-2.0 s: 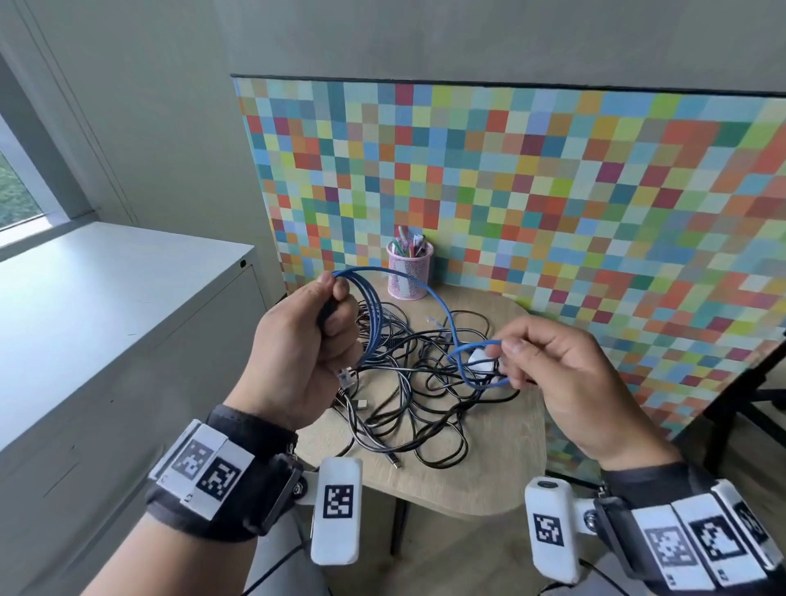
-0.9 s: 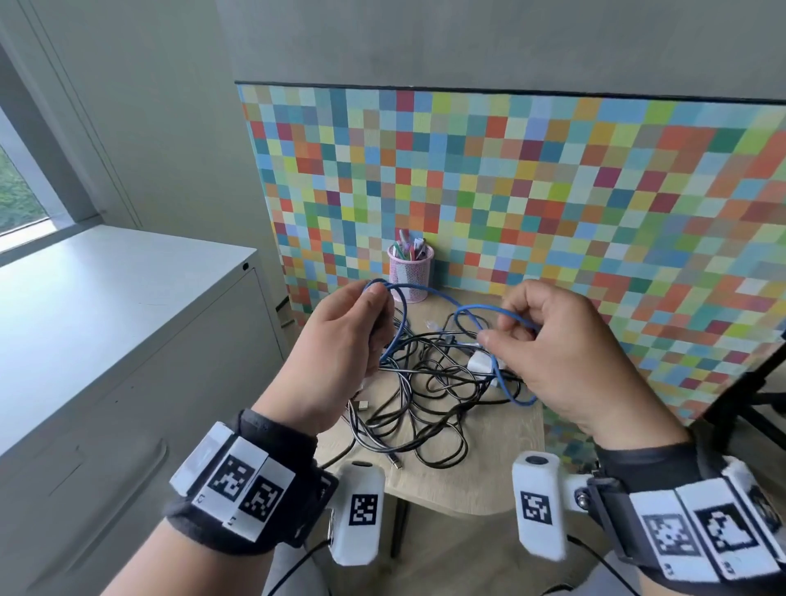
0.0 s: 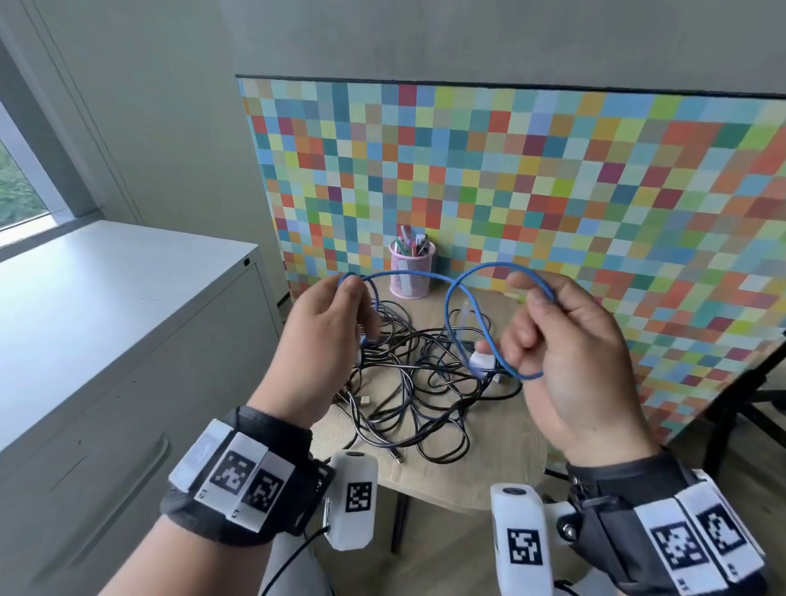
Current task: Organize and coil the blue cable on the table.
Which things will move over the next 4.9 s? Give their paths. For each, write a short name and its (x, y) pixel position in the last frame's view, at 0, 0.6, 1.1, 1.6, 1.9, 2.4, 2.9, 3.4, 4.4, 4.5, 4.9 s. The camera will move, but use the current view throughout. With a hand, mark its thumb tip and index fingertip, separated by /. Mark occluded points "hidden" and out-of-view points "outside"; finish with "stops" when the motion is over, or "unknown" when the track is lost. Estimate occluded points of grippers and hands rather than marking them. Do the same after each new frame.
blue ethernet cable: (448, 307) (382, 321) (408, 320) (425, 335) (403, 300) (434, 347) (384, 309) (371, 298) (397, 302) (384, 287) (387, 326)
left hand: (349, 280)/(366, 319) (312, 267)/(324, 299) (361, 262)/(367, 293) (409, 282)/(449, 286) (410, 287)/(435, 276) (444, 341)/(438, 373) (332, 264)/(318, 301) (343, 261)/(346, 292) (385, 279)/(401, 298) (398, 280)/(410, 301) (430, 354)/(403, 369)
right hand: (528, 296)/(510, 288) (547, 347)/(530, 327) (465, 313)/(457, 305) (426, 361)/(413, 371) (422, 375)/(406, 358) (435, 388)/(446, 390) (484, 365)/(488, 372) (574, 324)/(551, 313) (425, 345)/(404, 360) (401, 372)/(391, 381) (430, 409)/(444, 417)

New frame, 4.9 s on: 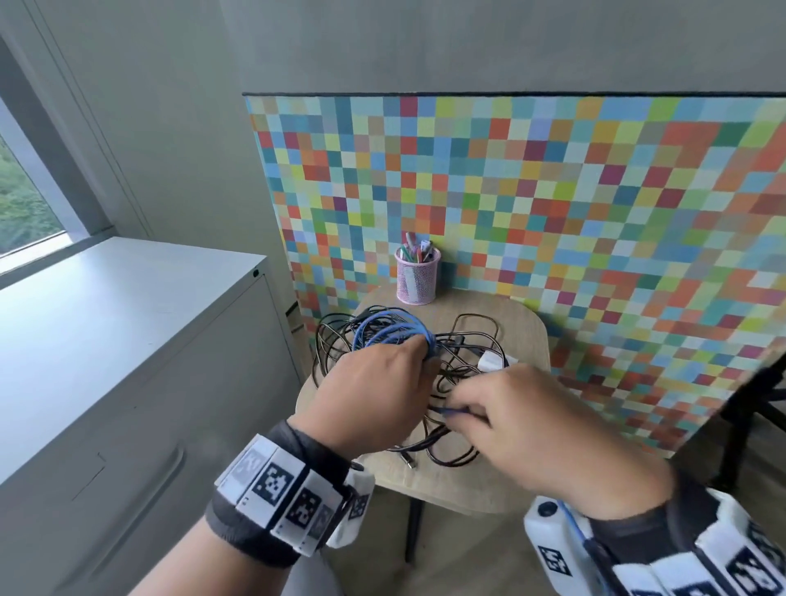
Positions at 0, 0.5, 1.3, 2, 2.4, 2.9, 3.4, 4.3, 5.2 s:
blue ethernet cable: (395, 332) (445, 403) (456, 377) (452, 387) (446, 354) (457, 351) (438, 342) (417, 331) (426, 319)
left hand: (438, 358)/(413, 374) (445, 347)/(419, 401) (441, 313)/(437, 371) (426, 317)/(410, 365) (433, 299)/(426, 345) (444, 299)/(434, 339) (428, 310)/(419, 347) (365, 283)/(374, 331) (367, 268)/(385, 322)
right hand: (441, 413)/(454, 420) (468, 387)/(441, 329) (457, 352)/(453, 375) (455, 348)/(448, 345) (457, 373)/(435, 360) (449, 341)/(497, 370) (436, 336)/(417, 358) (432, 352)/(412, 360) (432, 338)/(412, 339)

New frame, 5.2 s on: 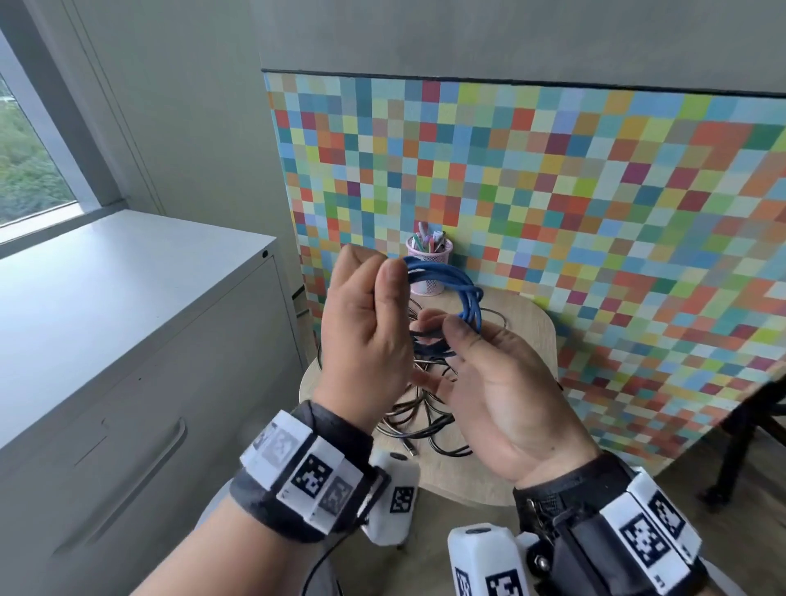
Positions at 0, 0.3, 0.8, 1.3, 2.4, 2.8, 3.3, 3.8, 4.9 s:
blue ethernet cable: (442, 305) (444, 319) (414, 298) (413, 287) (472, 278) (470, 295) (480, 317) (478, 318) (491, 331)
left hand: (386, 248)/(400, 305) (389, 253)/(394, 305) (379, 260)/(369, 303) (363, 251)/(372, 297) (432, 276)/(456, 310) (441, 276)/(445, 321) (446, 295)/(430, 296) (446, 305)/(447, 322) (449, 319)/(468, 292)
right hand: (446, 325)/(425, 324) (436, 334)/(442, 372) (453, 349)/(448, 321) (450, 366)/(444, 355) (480, 327)/(456, 305) (460, 332)/(457, 320) (460, 347)/(451, 327) (457, 336)/(441, 326) (497, 334)/(485, 323)

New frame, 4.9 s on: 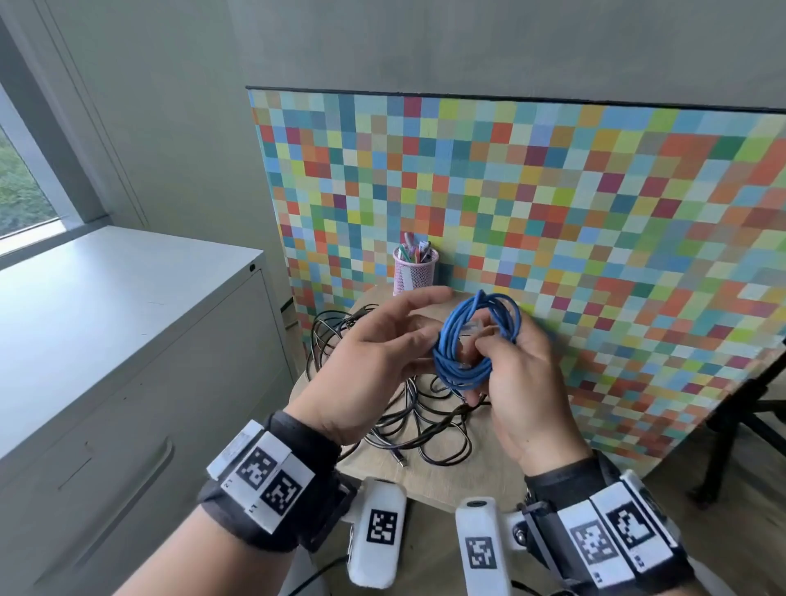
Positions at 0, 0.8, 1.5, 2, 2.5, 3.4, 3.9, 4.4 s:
blue ethernet cable: (474, 340) (458, 332) (457, 340) (433, 338) (433, 339) (429, 334) (435, 340) (438, 344)
left hand: (433, 330)/(451, 303) (404, 322)/(414, 306) (441, 326)/(452, 308) (423, 308)/(430, 302) (421, 306)/(432, 308) (429, 300)/(432, 294) (434, 324)/(441, 299) (432, 324)/(436, 306)
right hand: (480, 344)/(468, 332) (464, 338)/(455, 329) (451, 342)/(439, 334) (471, 302)/(459, 295) (445, 322)/(442, 294) (456, 314)/(442, 285) (451, 322)/(443, 287) (451, 332)/(444, 297)

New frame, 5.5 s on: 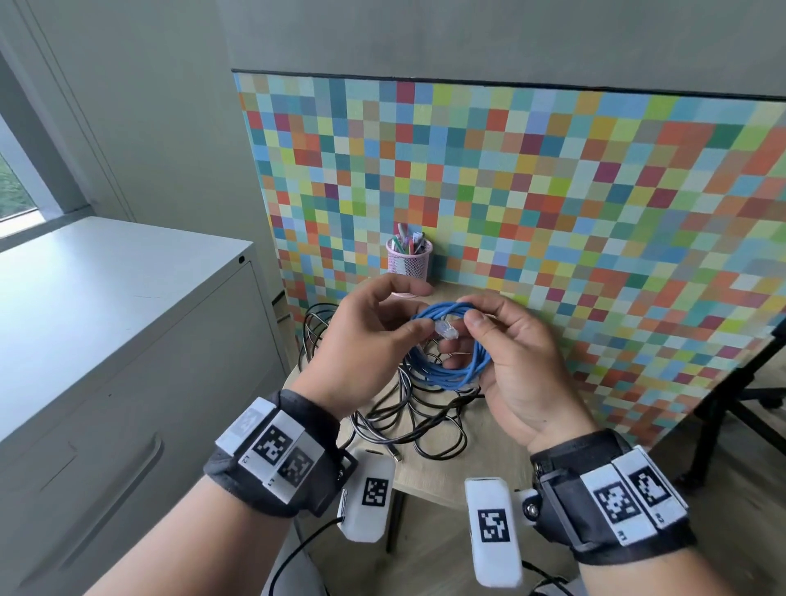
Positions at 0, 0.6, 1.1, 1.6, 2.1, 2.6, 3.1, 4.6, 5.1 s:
blue ethernet cable: (447, 344) (430, 346) (445, 347) (449, 353) (441, 364) (441, 363) (438, 354) (457, 327) (511, 303)
left hand: (425, 322)/(427, 298) (422, 313)/(425, 306) (437, 326)/(435, 310) (448, 329)/(451, 326) (443, 345)/(439, 347) (440, 347)/(444, 335) (443, 332)/(437, 324) (438, 304)/(437, 310) (419, 411)/(424, 359)
right hand: (469, 316)/(460, 305) (454, 330)/(447, 319) (471, 325)/(459, 320) (469, 330)/(462, 317) (469, 364)/(453, 336) (452, 359)/(458, 344) (460, 347)/(454, 322) (490, 323)/(487, 315) (534, 306)/(527, 303)

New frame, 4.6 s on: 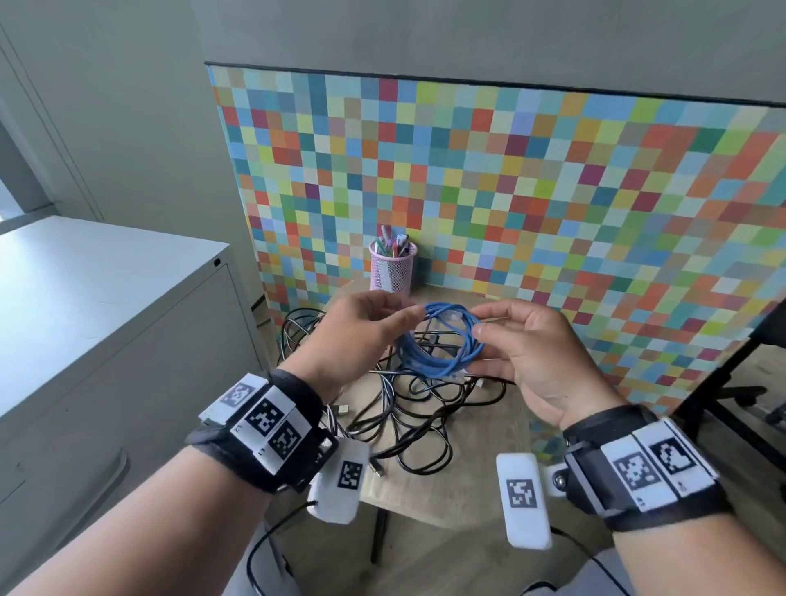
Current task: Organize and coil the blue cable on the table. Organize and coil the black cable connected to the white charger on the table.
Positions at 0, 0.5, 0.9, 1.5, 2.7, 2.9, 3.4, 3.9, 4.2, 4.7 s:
blue ethernet cable: (440, 339) (497, 308) stops
white charger with black cable: hidden (469, 364) (469, 364) (465, 378) (553, 238) (526, 249) (437, 420) (465, 423) (457, 427) (476, 430)
left hand: (421, 311)/(420, 317) (402, 422)/(407, 366) (403, 420)/(408, 364) (406, 412)/(401, 387) (400, 365)/(408, 354) (425, 289)/(404, 247) (426, 309)/(426, 320) (361, 296)/(379, 290) (341, 252)/(360, 252) (380, 279)/(394, 278)
right hand: (475, 330)/(472, 322) (519, 310)/(512, 307) (513, 295)/(506, 303) (482, 388)/(458, 366) (539, 204)/(561, 199) (513, 212)/(515, 190) (431, 341)/(421, 325) (435, 354)/(429, 341) (476, 312)/(460, 321) (399, 361)/(396, 340)

